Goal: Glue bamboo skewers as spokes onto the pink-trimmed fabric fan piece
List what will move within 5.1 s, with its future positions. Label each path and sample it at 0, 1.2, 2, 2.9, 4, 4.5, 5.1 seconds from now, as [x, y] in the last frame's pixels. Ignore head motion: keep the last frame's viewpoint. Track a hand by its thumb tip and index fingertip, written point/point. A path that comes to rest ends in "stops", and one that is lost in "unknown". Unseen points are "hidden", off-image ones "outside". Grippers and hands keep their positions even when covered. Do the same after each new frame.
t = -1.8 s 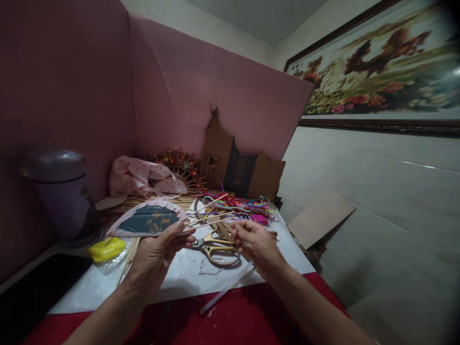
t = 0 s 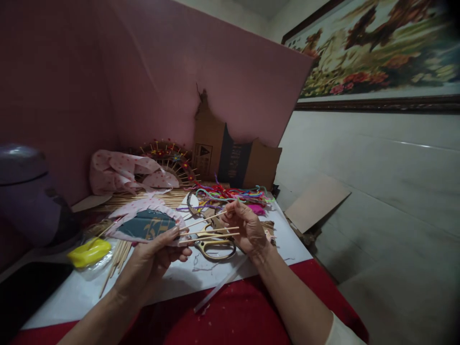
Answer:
pink-trimmed fan piece with bamboo skewer spokes: [148, 224] [153, 226] [154, 228] [146, 223] [146, 224] [161, 229] [163, 225]
left hand: [181, 232]/[186, 232] [185, 232]/[188, 234] [188, 233]/[191, 239] [179, 229]/[183, 228] [184, 230]/[185, 234] [194, 238]/[200, 246] [191, 232]/[199, 239]
right hand: [236, 201]/[230, 208] [215, 224]/[212, 220] [208, 233]/[208, 228] [230, 206]/[217, 218] [229, 216]/[214, 216] [202, 239]/[199, 243] [200, 240]/[200, 246]

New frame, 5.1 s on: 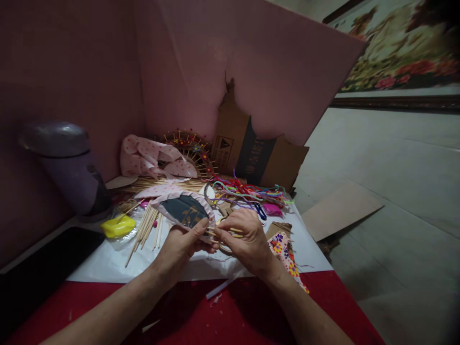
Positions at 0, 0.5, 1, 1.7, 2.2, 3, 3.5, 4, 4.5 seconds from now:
pink-trimmed fan piece with bamboo skewer spokes: [184, 210] [178, 210] [167, 206] [171, 207] [170, 208] [172, 210] [174, 210] stops
left hand: [211, 221]/[217, 229] [202, 217]/[206, 224] [192, 213]/[196, 210] [200, 214]/[201, 213] [203, 215]/[203, 214] [206, 219]/[205, 220] [210, 226]/[209, 225] stops
right hand: [218, 230]/[217, 235] [211, 251]/[207, 244] [214, 228]/[216, 227] [231, 217]/[223, 226] [231, 218]/[227, 226] [227, 220]/[222, 226] [220, 224]/[220, 228] [222, 223]/[222, 227] [229, 218]/[224, 227]

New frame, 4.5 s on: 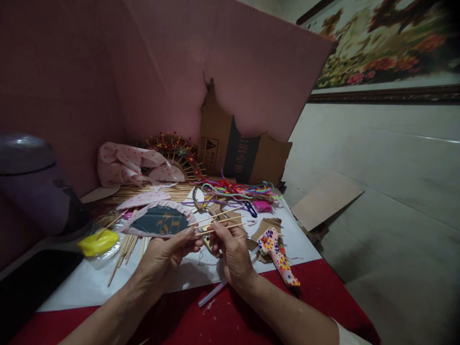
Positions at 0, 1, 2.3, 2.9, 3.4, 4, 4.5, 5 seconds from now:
pink-trimmed fan piece with bamboo skewer spokes: [160, 220] [159, 222] [166, 226] stops
left hand: [196, 231]/[200, 230] [194, 229]/[195, 228] [192, 226]/[195, 228] [196, 230]/[198, 233] [194, 228]/[199, 236] [190, 226]/[199, 237] [190, 226]/[198, 234] [190, 226]/[197, 239]
right hand: [216, 222]/[212, 231] [204, 230]/[204, 232] [204, 230]/[204, 236] [202, 233]/[205, 237] [205, 229]/[205, 234] [207, 227]/[206, 233] [204, 228]/[204, 236] [204, 229]/[205, 237]

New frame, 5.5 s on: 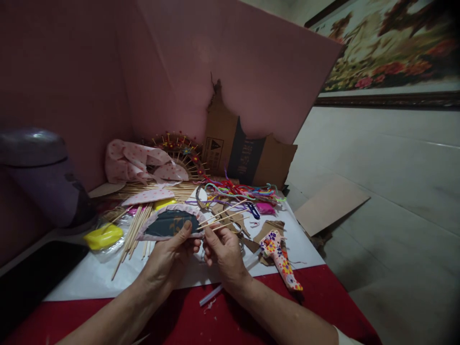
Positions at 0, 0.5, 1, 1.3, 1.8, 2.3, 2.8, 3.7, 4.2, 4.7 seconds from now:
right hand: [207, 227]/[207, 233] [206, 228]/[206, 234] [206, 228]/[205, 234] [206, 228]/[205, 234] [204, 231]/[205, 233] [203, 232]/[203, 234] [202, 234]/[205, 237] stops

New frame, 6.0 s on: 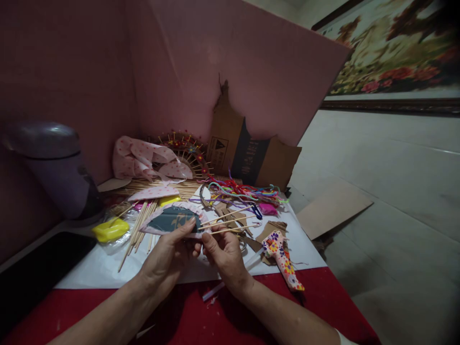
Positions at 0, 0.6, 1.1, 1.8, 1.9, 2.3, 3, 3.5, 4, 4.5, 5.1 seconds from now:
left hand: [199, 220]/[202, 228] [197, 221]/[202, 229] [196, 221]/[202, 228] [197, 221]/[202, 229] [197, 222]/[202, 229] [198, 222]/[202, 231] [197, 224]/[202, 231] [198, 224]/[202, 232] [201, 224]/[206, 230] stops
right hand: [204, 234]/[205, 236] [204, 234]/[205, 236] [204, 233]/[206, 236] [204, 233]/[204, 236] [204, 234]/[204, 236] [204, 235]/[205, 236] [204, 236]/[204, 237] [203, 236]/[203, 237] [205, 237]/[207, 235] [211, 231]/[209, 232] [216, 226]/[214, 231]

